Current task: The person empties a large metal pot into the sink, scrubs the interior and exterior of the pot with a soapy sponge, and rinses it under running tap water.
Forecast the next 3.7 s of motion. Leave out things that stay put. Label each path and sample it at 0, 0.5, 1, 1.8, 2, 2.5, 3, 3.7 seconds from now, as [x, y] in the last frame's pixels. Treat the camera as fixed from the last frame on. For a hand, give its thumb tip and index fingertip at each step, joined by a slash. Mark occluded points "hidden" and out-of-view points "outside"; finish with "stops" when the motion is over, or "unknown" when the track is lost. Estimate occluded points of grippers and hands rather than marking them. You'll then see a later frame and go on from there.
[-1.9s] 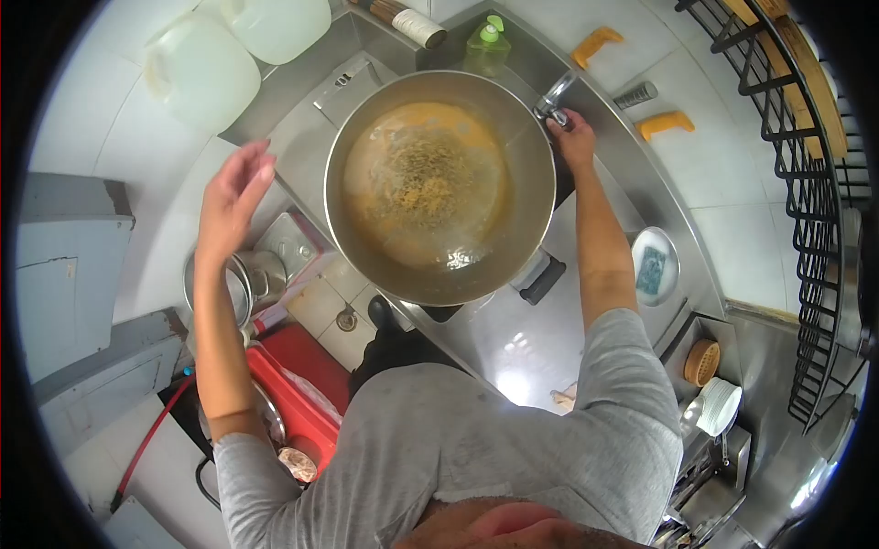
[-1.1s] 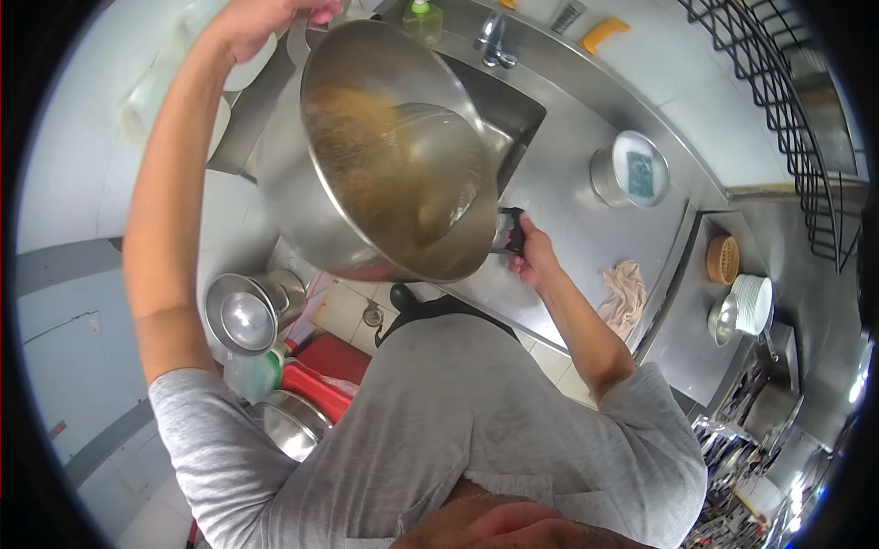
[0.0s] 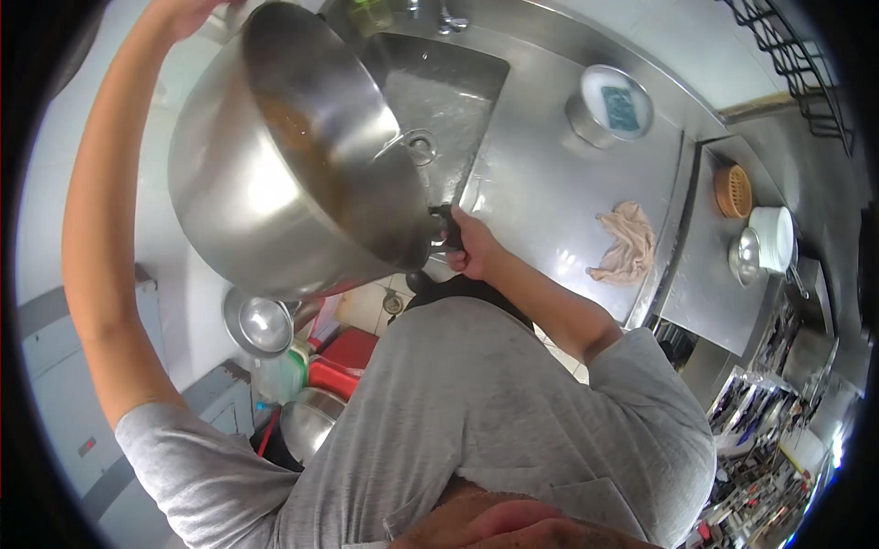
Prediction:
large stainless steel pot: [302, 158] [384, 127] stops
blue-green sponge: [619, 108] [619, 108] [615, 100] [598, 96] [555, 142] [550, 160] [535, 160] [524, 128]
left hand: outside [261, 71]/[263, 74] [268, 74]/[264, 60] [510, 116]/[505, 84] [542, 135]/[545, 130] [533, 155]/[529, 152] [521, 156]/[519, 151] [500, 122]/[503, 123]
right hand: [455, 206]/[446, 224] [514, 154]/[504, 179] [614, 107]/[628, 95] [590, 101]/[603, 106] [552, 137]/[555, 134] [600, 116]/[602, 105] [609, 117]/[616, 109] [596, 95]/[592, 88]

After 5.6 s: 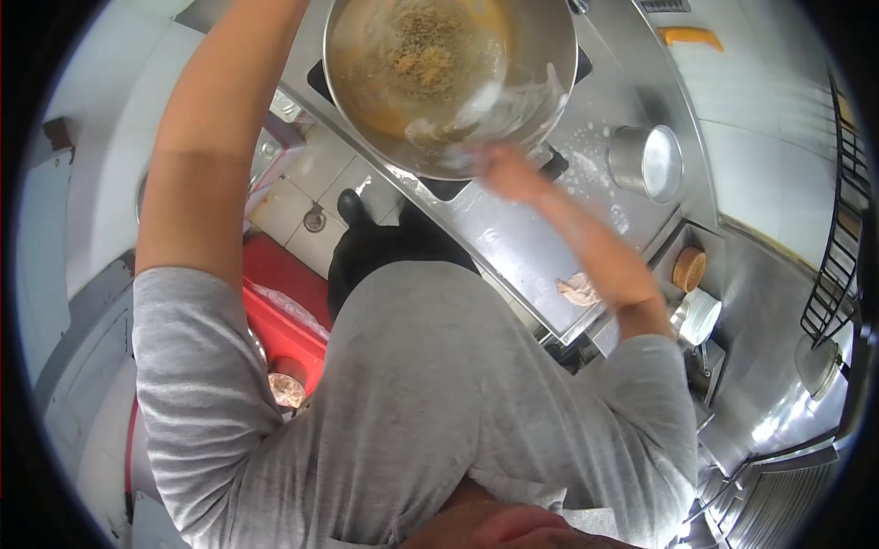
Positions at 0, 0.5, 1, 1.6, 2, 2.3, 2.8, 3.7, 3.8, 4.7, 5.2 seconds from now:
large stainless steel pot: hidden hidden [450, 51] [455, 46] [449, 49] [454, 48] [470, 33] [475, 21] [476, 21] [472, 29] [473, 41]
blue-green sponge: hidden hidden [365, 120] outside outside [542, 84] [382, 65] [429, 107] [476, 103] [530, 36] [504, 98]

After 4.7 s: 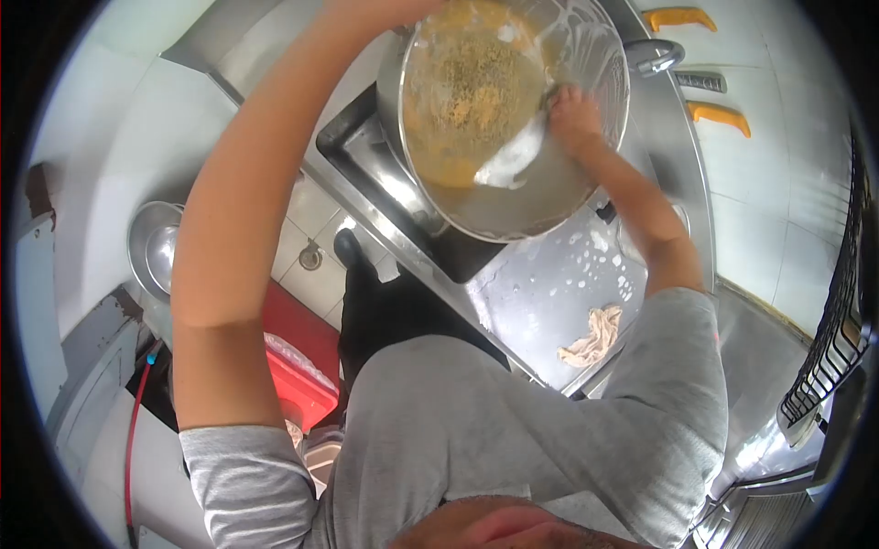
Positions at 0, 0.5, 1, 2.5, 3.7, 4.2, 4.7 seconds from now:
large stainless steel pot: [510, 110] [511, 126] [512, 128] [529, 102] [527, 112] [528, 100] [526, 99]
blue-green sponge: [556, 100] [526, 175] [527, 183] [420, 141] [424, 82] outside [439, 36]
right hand: [551, 129]/[551, 121] [530, 187]/[527, 180] [552, 160]/[546, 159] [410, 101]/[415, 100] [411, 81]/[425, 83] outside [477, 5]/[460, 8]

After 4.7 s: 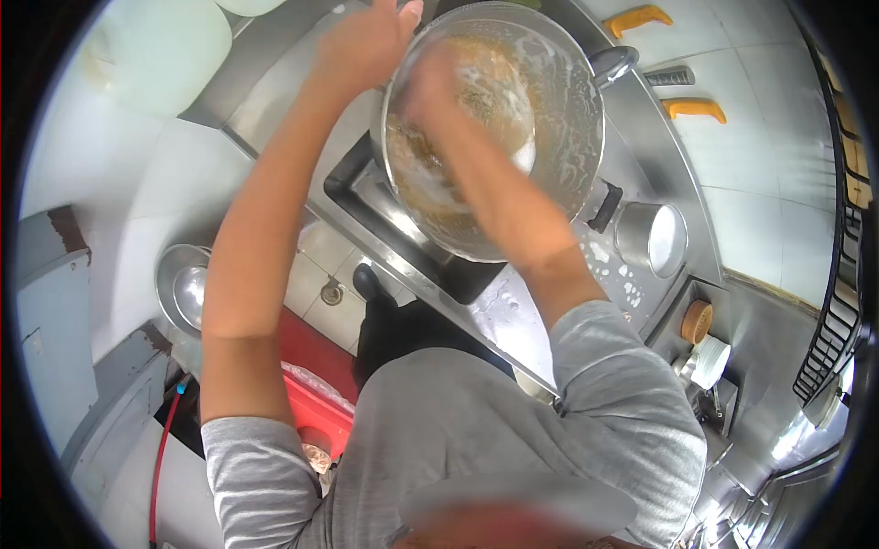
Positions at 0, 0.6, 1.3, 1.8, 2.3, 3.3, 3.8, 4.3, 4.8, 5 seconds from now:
large stainless steel pot: [492, 132] [491, 139] [486, 153] [486, 145] [488, 136] [483, 138] [496, 146] [526, 239] [574, 286] [568, 238]
blue-green sponge: [416, 82] [543, 33] [471, 211] [530, 218] [399, 147] [555, 185] [461, 243] [519, 282] [678, 203] [679, 243]
left hand: [412, 9]/[384, 13] [409, 11]/[380, 14] [409, 8]/[379, 17] [408, 8]/[379, 14] [411, 9]/[384, 15] [409, 12]/[380, 17] [411, 10]/[383, 8] [460, 267]/[449, 242] [633, 205]/[611, 205] [630, 167]/[613, 157]
right hand: [444, 49]/[431, 54] [549, 61]/[537, 44] [484, 212]/[488, 203] [550, 197]/[547, 188] [404, 134]/[399, 134] [545, 179]/[537, 168] [440, 253]/[445, 229] [501, 322]/[495, 268] [691, 213]/[682, 186] [676, 243]/[687, 238]

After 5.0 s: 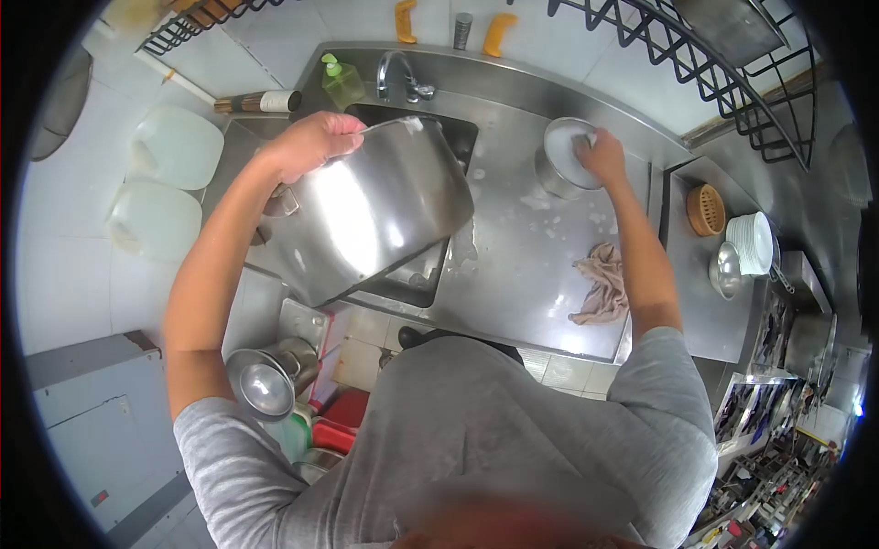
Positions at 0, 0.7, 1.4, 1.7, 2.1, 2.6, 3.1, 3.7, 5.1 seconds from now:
large stainless steel pot: [368, 209] [381, 222] [354, 216] [352, 215] [358, 212] [369, 210] [363, 211] [367, 213] [408, 214]
blue-green sponge: [585, 145] [401, 192] [358, 143] [360, 139] [370, 144] [361, 208] [395, 158] [389, 163] [414, 150]
left hand: [362, 141]/[368, 142] [371, 192]/[360, 172] [325, 247]/[317, 230] [324, 246]/[314, 222] [324, 243]/[316, 227] [323, 247]/[314, 231] [326, 247]/[316, 228] [329, 254]/[331, 241] [391, 162]/[391, 162]
right hand: [581, 147]/[592, 135] [404, 201]/[398, 168] [346, 168]/[351, 150] [349, 158]/[356, 145] [363, 164]/[365, 144] [363, 212]/[356, 191] [383, 177]/[384, 161] [385, 175]/[386, 151] [424, 163]/[415, 149]

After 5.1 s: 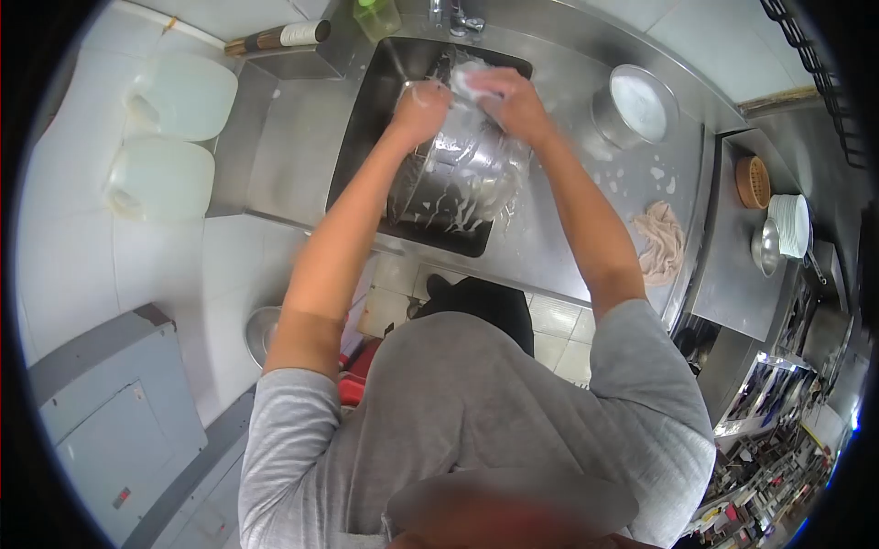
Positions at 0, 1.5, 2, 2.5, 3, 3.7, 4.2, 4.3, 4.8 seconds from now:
large stainless steel pot: [463, 154] [460, 143] [462, 135] [460, 128] [439, 128] [420, 138] [415, 132] stops
blue-green sponge: [472, 81] [503, 129] [457, 150] [522, 95] [454, 117] [398, 92] [402, 83] [381, 148] [447, 81]
left hand: [444, 94]/[442, 95] [462, 86]/[450, 88] [467, 64]/[467, 82] [440, 117]/[440, 141] [427, 97]/[434, 126] [376, 162]/[383, 179] [357, 130]/[372, 153] stops
right hand: [484, 96]/[473, 80] [495, 146]/[499, 127] [460, 155]/[461, 132] [505, 117]/[515, 96] [454, 128]/[453, 102] [393, 120]/[391, 91] [391, 114]/[394, 84] [386, 159]/[376, 127] [441, 111]/[443, 78]

